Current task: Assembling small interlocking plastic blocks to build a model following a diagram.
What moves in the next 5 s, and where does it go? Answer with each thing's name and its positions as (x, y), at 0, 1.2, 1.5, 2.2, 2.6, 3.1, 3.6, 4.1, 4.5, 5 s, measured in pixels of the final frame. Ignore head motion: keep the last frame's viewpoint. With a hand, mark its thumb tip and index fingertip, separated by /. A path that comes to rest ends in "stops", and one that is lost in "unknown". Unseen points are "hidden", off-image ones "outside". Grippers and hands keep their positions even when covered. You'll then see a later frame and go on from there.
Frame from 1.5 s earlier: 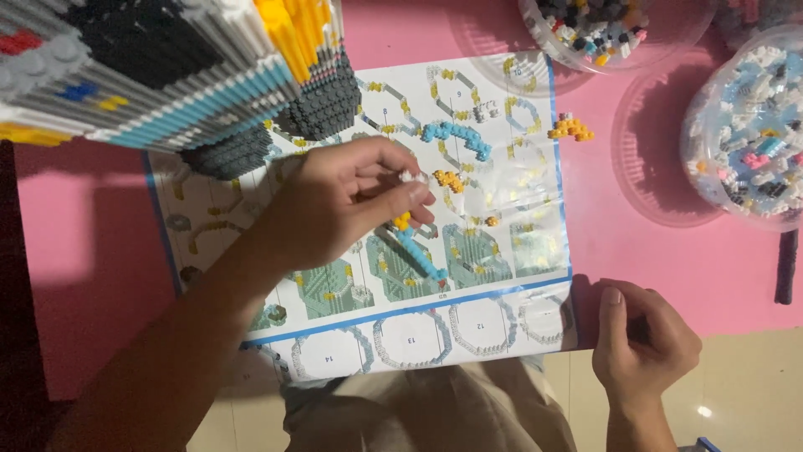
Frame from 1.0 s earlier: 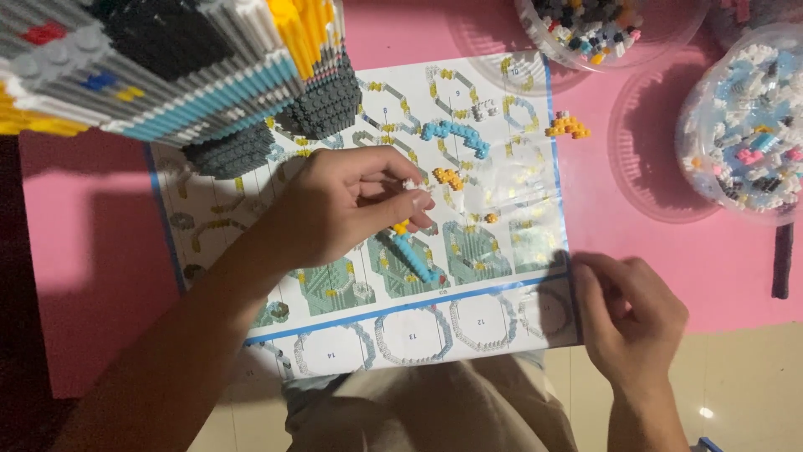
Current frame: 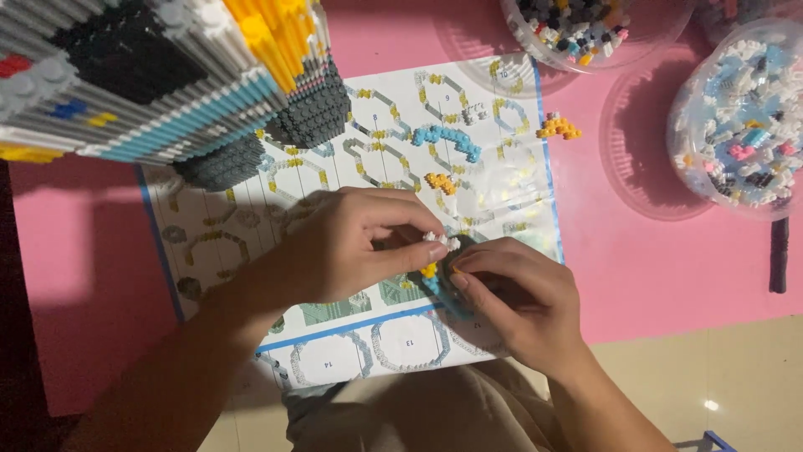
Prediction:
white, yellow and blue block assembly: (432, 269) (424, 279) (425, 281) (425, 284) (425, 285) (425, 286) (424, 288) (425, 289) (417, 289) (417, 278)
tiny yellow block: (454, 269) (455, 251) (454, 254) (455, 254) (454, 256) (453, 253) (452, 254) (449, 253) (446, 259) hidden
small yellow block cluster: (440, 182) (440, 182) (440, 182) (440, 182) (440, 182) (440, 182) (440, 182) (440, 182) (440, 182) (462, 226)
left hand: (439, 254)/(445, 247) (440, 256)/(451, 239) (440, 258)/(452, 243) (442, 260)/(451, 248) (442, 261)/(450, 248) (443, 262)/(449, 248) (442, 260)/(448, 250) (442, 263)/(449, 250) (446, 274)/(438, 269) (446, 249)/(433, 252)
right hand: (460, 279)/(458, 271) (461, 266)/(467, 254) (461, 264)/(467, 255) (460, 265)/(469, 258) (460, 267)/(468, 259) (458, 266)/(465, 259) (457, 265)/(462, 260) (452, 266)/(457, 258) (472, 240)/(462, 229) (473, 235)/(472, 215)

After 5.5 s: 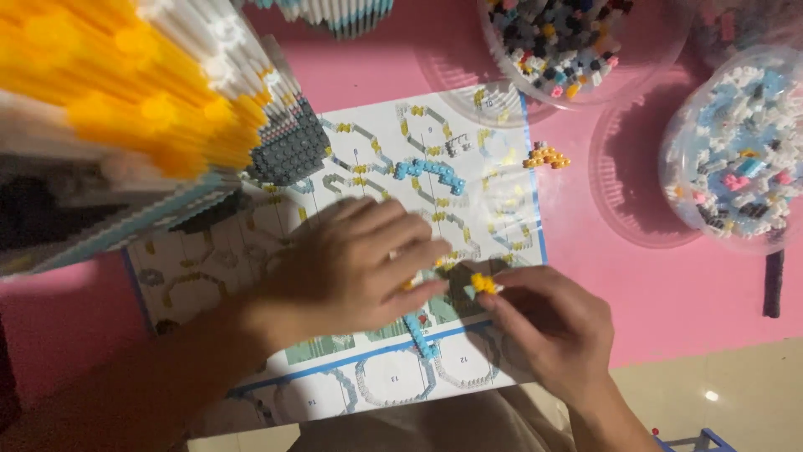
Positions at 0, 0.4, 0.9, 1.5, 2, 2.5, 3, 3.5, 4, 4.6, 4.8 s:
white, yellow and blue block assembly: (413, 319) (423, 354) (404, 314) (399, 313) (392, 313) (396, 304) (397, 300) (399, 303) (398, 302) (405, 254) (405, 254)
small yellow block cluster: (483, 285) (465, 328) (525, 291) (488, 279) (489, 247) (514, 265) (543, 296) (544, 287) (536, 278) (480, 319) (479, 315)
left hand: (440, 278)/(442, 252) (472, 334)/(435, 319) (424, 299)/(431, 245) (420, 302)/(422, 257) (419, 273)/(404, 257) (418, 269)/(426, 249) (416, 262)/(417, 258) (418, 271)/(424, 253) (418, 265)/(421, 257) (473, 332)/(444, 325) (470, 318)/(435, 323)
right hand: (487, 299)/(497, 283) (465, 334)/(473, 319) (519, 303)/(532, 292) (504, 289)/(514, 271) (498, 268)/(490, 224) (530, 272)/(529, 262) (553, 298)/(553, 291) (556, 293)/(560, 289) (551, 287)/(551, 283) (493, 329)/(495, 323) (488, 332)/(483, 305)

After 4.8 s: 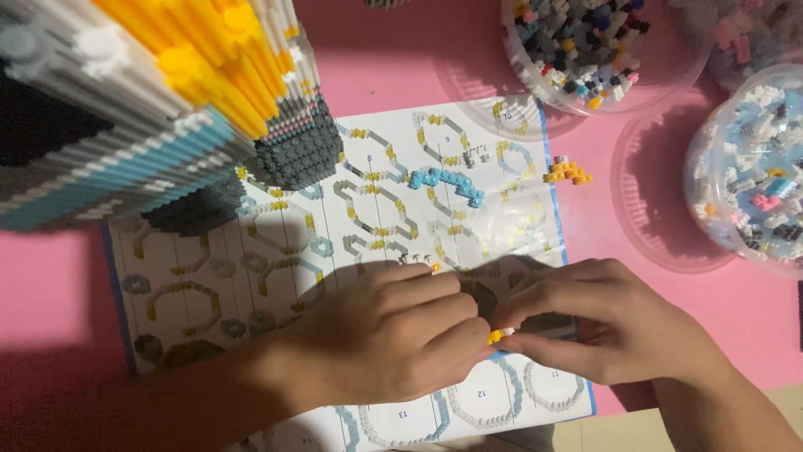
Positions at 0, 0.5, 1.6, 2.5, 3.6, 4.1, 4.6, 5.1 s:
white, yellow and blue block assembly: (419, 262) (419, 262) (417, 325) (415, 314) (421, 322) (424, 325) (420, 325) (419, 310)
tiny yellow block: (434, 267) (434, 267) (433, 263) (465, 277) hidden hidden hidden hidden
small yellow block cluster: (499, 335) (498, 339) (574, 232) stops
left hand: (493, 335)/(452, 341) (478, 322)/(443, 347) (440, 290)/(437, 235) (459, 283)/(472, 271) (461, 289)/(478, 276) (466, 294)/(481, 278) (466, 300)/(478, 284) (461, 286)/(468, 268)
right hand: (511, 354)/(505, 323) (511, 346)/(493, 332) (628, 262)/(630, 255) (508, 306)/(494, 291) (486, 306)/(479, 301) (485, 303)/(485, 300) (633, 198)/(636, 216) (587, 257)/(574, 235)

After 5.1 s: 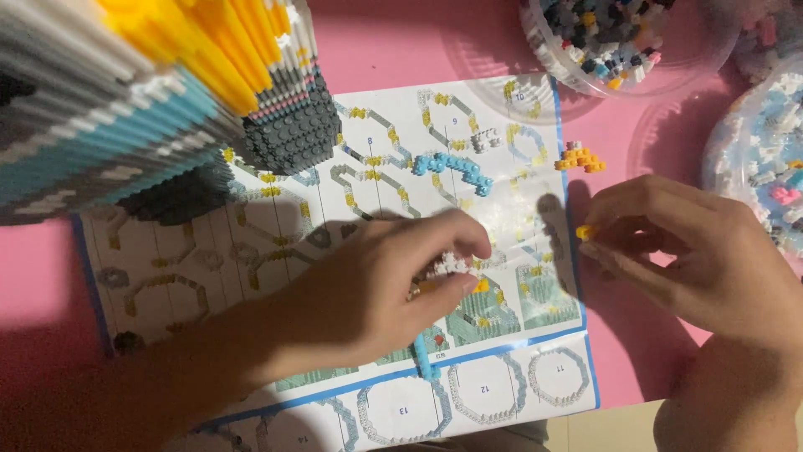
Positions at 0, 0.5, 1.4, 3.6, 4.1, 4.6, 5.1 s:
white, yellow and blue block assembly: (427, 314) (432, 365) hidden (417, 322) (435, 314) (435, 307) (429, 309)
small yellow block cluster: (585, 232) (552, 286) (521, 333) (427, 196) stops
left hand: (469, 287)/(477, 268) (485, 280)/(478, 269) (493, 312)/(470, 341) (436, 270)/(434, 259) (460, 300)/(472, 271) (451, 284)/(475, 268) (467, 291)/(477, 268)
right hand: (597, 254)/(585, 230) (544, 310)/(554, 286) (506, 327)/(507, 330) unknown

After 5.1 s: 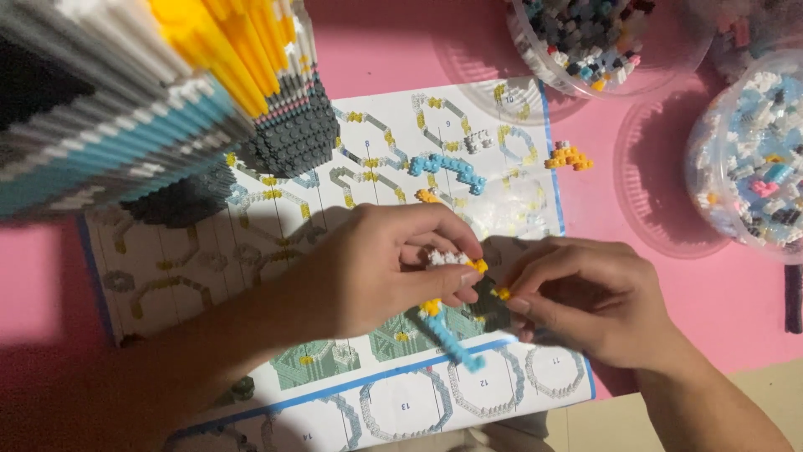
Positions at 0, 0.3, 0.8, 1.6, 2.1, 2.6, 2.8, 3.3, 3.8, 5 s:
white, yellow and blue block assembly: (434, 306) (438, 317) (442, 318) (448, 321) (451, 322) (452, 322) (448, 324) (441, 340) (444, 336) (433, 341)
left hand: (471, 288)/(480, 266) (481, 296)/(466, 269) (473, 286)/(488, 265) (479, 288)/(488, 275) (481, 288)/(488, 279) (482, 290)/(489, 281) (489, 299)/(488, 282) (486, 321)/(488, 309) (486, 319)/(495, 303) (473, 317)/(484, 304)
right hand: (517, 304)/(516, 299) (505, 318)/(506, 314) (506, 301)/(512, 289) (505, 302)/(523, 291) (504, 299)/(524, 293) (503, 300)/(522, 295) (503, 302)/(520, 295) (528, 338)/(548, 329) (706, 218)/(679, 264) (515, 144)/(507, 137)

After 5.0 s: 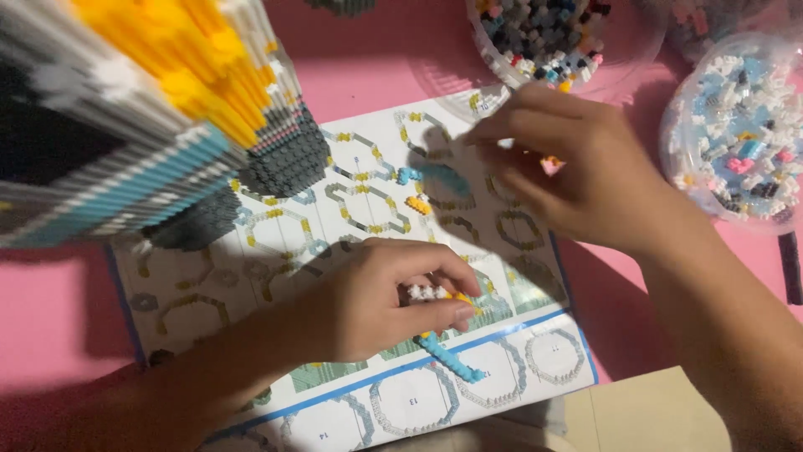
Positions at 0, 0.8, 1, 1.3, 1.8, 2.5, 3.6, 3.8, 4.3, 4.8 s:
white, yellow and blue block assembly: (430, 333) (422, 312) (429, 322) (434, 320) (433, 316) (436, 322) (436, 321) (437, 321) (441, 309) (456, 248)
curved light blue block piece: (434, 176) (570, 226) (538, 286) (518, 306) (510, 285) (500, 283) (501, 282) (501, 282) (506, 271) (541, 310)
left hand: (465, 307)/(475, 295) (462, 285)/(471, 270) (463, 292)/(480, 272) (469, 296)/(474, 273) (458, 289)/(474, 271) (461, 292)/(478, 274) (465, 294)/(481, 274) (467, 295)/(482, 275) (464, 289)/(477, 268) (482, 327)/(469, 335)
right hand: (490, 145)/(482, 139) (592, 232)/(563, 188) (560, 285)/(531, 272) (525, 320)/(494, 306) (507, 299)/(496, 296) (494, 290)/(484, 298) (492, 287)/(483, 298) (491, 288)/(483, 298) (511, 289)/(496, 281) (550, 301)/(537, 278)

